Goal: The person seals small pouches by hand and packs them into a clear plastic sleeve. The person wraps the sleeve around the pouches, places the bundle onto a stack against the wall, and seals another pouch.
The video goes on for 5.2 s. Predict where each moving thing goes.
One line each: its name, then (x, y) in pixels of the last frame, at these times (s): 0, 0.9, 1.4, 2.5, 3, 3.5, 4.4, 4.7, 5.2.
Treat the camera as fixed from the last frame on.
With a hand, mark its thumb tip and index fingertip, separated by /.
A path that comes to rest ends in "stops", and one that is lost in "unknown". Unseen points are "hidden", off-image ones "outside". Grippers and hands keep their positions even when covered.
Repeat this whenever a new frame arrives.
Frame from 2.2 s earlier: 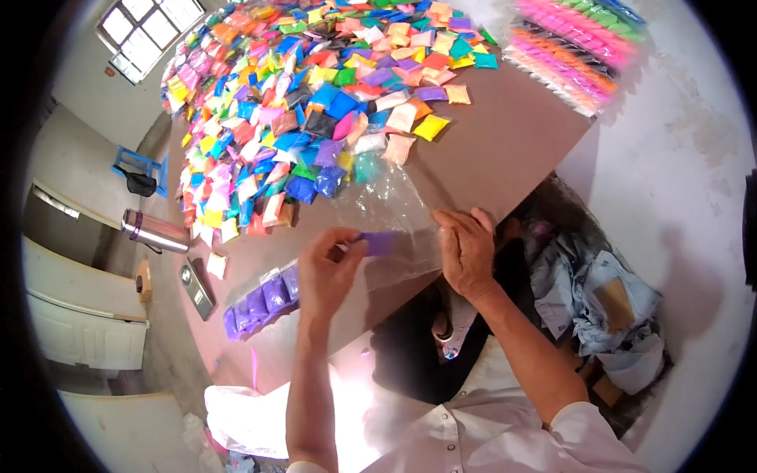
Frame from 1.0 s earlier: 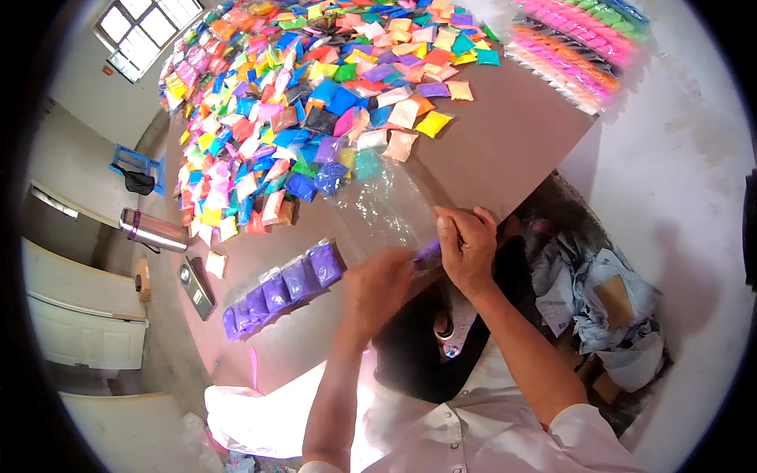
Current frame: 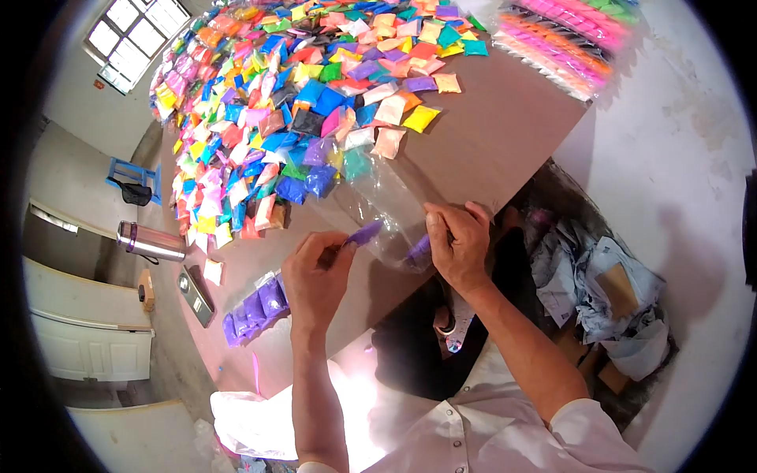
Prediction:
clear plastic sleeve: (378, 210) (382, 211) (377, 214) (377, 216) (372, 215) (361, 212) (370, 217) (370, 215) (368, 211)
small purple pouch: (364, 233) (417, 235) (397, 249) stops
small purple pouch: hidden hidden hidden (383, 230) (401, 229) (398, 238) stops
small purple pouch: hidden hidden hidden (296, 282) (296, 282) (296, 282) (306, 273) (345, 244) (391, 228)
left hand: (349, 249)/(343, 243) (394, 249)/(397, 240) (305, 267)/(304, 247) (367, 234)/(361, 227) (385, 235)/(384, 228) (382, 251)/(382, 238) (293, 283)/(288, 270) (328, 250)/(321, 238) (373, 239)/(373, 229)
right hand: (432, 218)/(430, 213) (433, 215)/(429, 210) (427, 216)/(429, 209) (421, 220)/(426, 212) (411, 216)/(417, 205) (405, 223)/(411, 214) (406, 224)/(413, 211) (405, 223)/(411, 211) (406, 222)/(407, 204)

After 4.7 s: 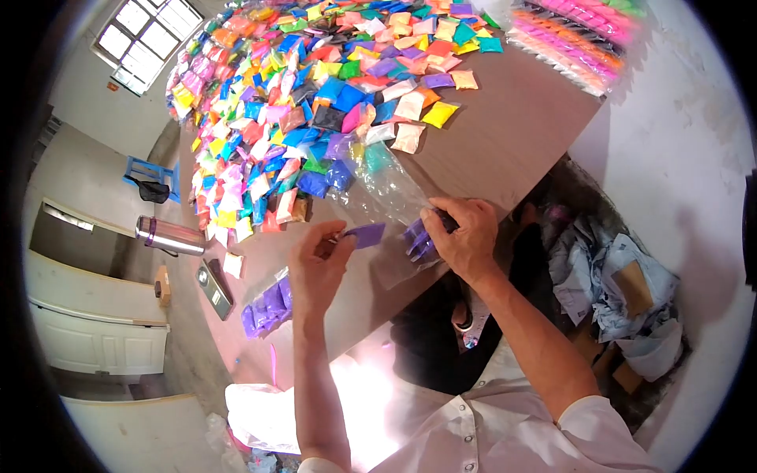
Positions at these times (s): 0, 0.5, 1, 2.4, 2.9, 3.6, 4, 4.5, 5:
clear plastic sleeve: (392, 207) (390, 203) (387, 202) (359, 222) (362, 219) (367, 224) (362, 226) (363, 220) (361, 219)
small purple pouch: (367, 235) (412, 219) (409, 218) (382, 244) stops
small purple pouch: hidden (293, 286) (293, 286) (360, 239) (372, 228) (359, 243) stops
small purple pouch: hidden hidden hidden (292, 287) (292, 287) (293, 286) (317, 254) (375, 222) (376, 221)
left hand: (350, 241)/(343, 229) (395, 231)/(395, 221) (393, 232)/(389, 218) (350, 247)/(344, 241) (367, 240)/(366, 233) (290, 284)/(288, 266) (307, 262)/(301, 252) (357, 238)/(356, 228) (371, 244)/(363, 225)
right hand: (426, 215)/(432, 203) (427, 214)/(428, 196) (425, 213)/(426, 196) (403, 232)/(406, 213) (403, 231)/(400, 209) (403, 232)/(400, 211) (401, 238)/(397, 219) (397, 236)/(397, 206) (399, 231)/(393, 200)

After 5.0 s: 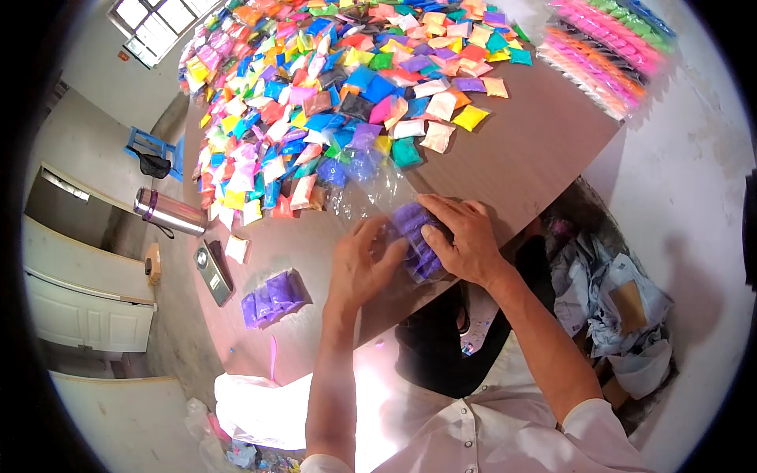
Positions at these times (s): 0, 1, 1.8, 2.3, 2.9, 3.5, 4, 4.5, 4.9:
clear plastic sleeve: (390, 213) (375, 232) (372, 238) (376, 237) stops
small purple pouch: (407, 216) (395, 237) (383, 249) stops
small purple pouch: (283, 290) (283, 290) (283, 293) (355, 238) (381, 226) (380, 228) (375, 239) stops
small purple pouch: hidden hidden hidden (288, 292) (288, 292) (288, 292) (291, 299) (312, 244) (374, 220)
left hand: (398, 239)/(388, 219) (381, 244)/(380, 241) (274, 291)/(271, 272) (350, 242)/(343, 235) (367, 243)/(362, 234) (362, 245)/(353, 237) (288, 290)/(288, 272) (305, 261)/(298, 256) (355, 232)/(354, 219)
right hand: (429, 229)/(425, 197) (412, 250)/(402, 219) (409, 252)/(401, 221) (409, 253)/(401, 218) (408, 250)/(403, 206) stops

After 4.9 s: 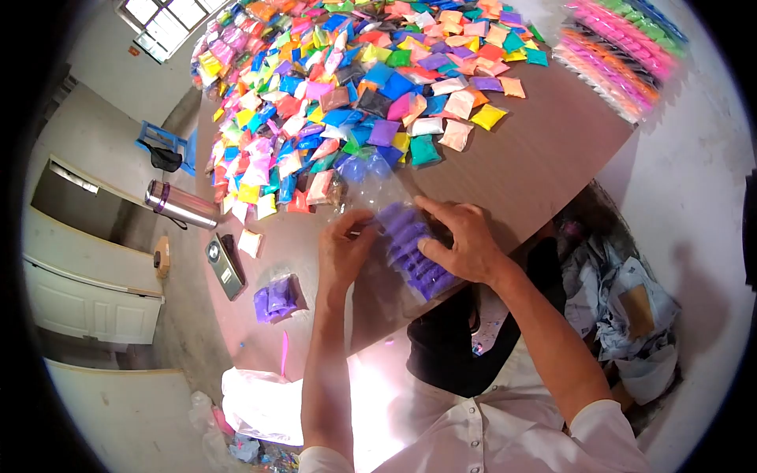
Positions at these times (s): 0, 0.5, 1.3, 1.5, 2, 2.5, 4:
small purple pouch: (282, 296) (282, 296) (282, 296) (281, 297) (281, 302) (279, 295) (369, 216)
left hand: (372, 228)/(371, 215) (366, 239)/(371, 227) (363, 239)/(359, 228) (319, 252)/(312, 244) (278, 292)/(273, 275) (280, 301)/(275, 284) (362, 234)/(361, 221)
right hand: (424, 249)/(418, 205) (410, 250)/(399, 207) stops

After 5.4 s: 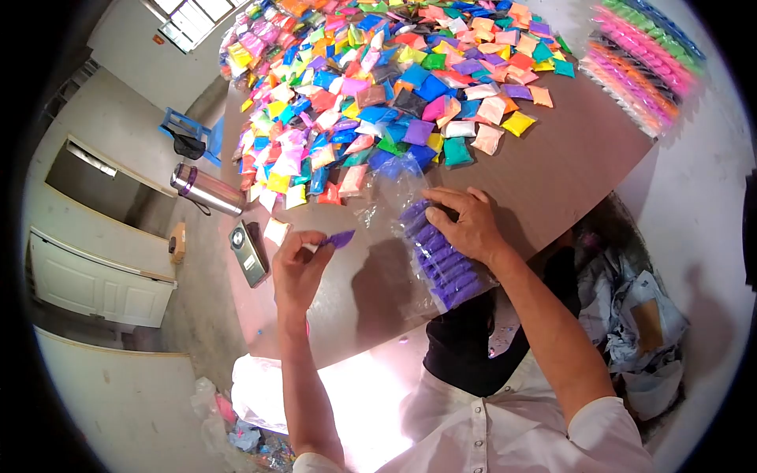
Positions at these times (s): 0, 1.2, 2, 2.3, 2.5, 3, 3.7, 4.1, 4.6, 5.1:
clear plastic sleeve: (423, 239) (411, 249) stops
small purple pouch: (339, 239) (386, 216) stops
small purple pouch: (291, 290) (291, 290) (286, 296) (275, 261) (317, 234) (376, 206) (381, 210) stops
small purple pouch: (285, 290) (285, 290) (285, 290) (285, 290) (285, 290) (285, 290) (285, 290) (296, 292) (303, 267) (371, 203)
left hand: (327, 249)/(324, 241) (380, 227)/(373, 226) (282, 282)/(274, 278) (259, 266)/(255, 259) (308, 248)/(306, 237) (364, 227)/(361, 212) (365, 225)/(366, 212) (291, 273)/(280, 266) (293, 273)/(290, 271) (357, 217)/(356, 213)
right hand: (429, 214)/(426, 196) (409, 228)/(400, 200) (411, 228)/(401, 200) (410, 228)/(400, 200) (411, 229)/(401, 200) (408, 220)/(403, 190) (400, 221)/(394, 194) stops

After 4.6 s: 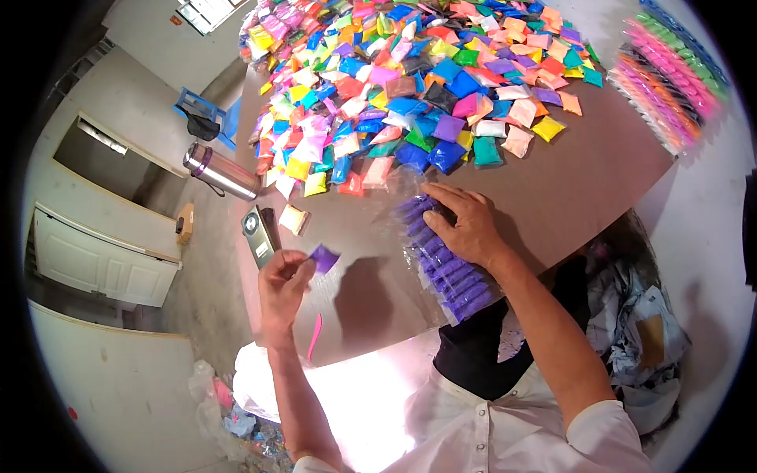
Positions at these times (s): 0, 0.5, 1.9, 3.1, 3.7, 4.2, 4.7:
clear plastic sleeve: (435, 248) (434, 247) (417, 255) (432, 269) (422, 267) (412, 267) (412, 266)
small purple pouch: (473, 306) (473, 306) (473, 306) (369, 307) (358, 309) stops
small purple pouch: (467, 296) (467, 296) (467, 296) (382, 300) hidden hidden hidden
small purple pouch: (323, 259) (400, 197) hidden hidden hidden hidden hidden
left hand: (311, 264)/(307, 262) (382, 210)/(380, 206) (332, 289)/(328, 275) (368, 307)/(345, 285) (347, 251)/(345, 247) stops
right hand: (428, 217)/(426, 187) (430, 218)/(426, 188) (478, 270)/(478, 249) (521, 264)/(521, 249) (381, 288)/(367, 265) (371, 294)/(359, 280) (369, 290)/(354, 273)

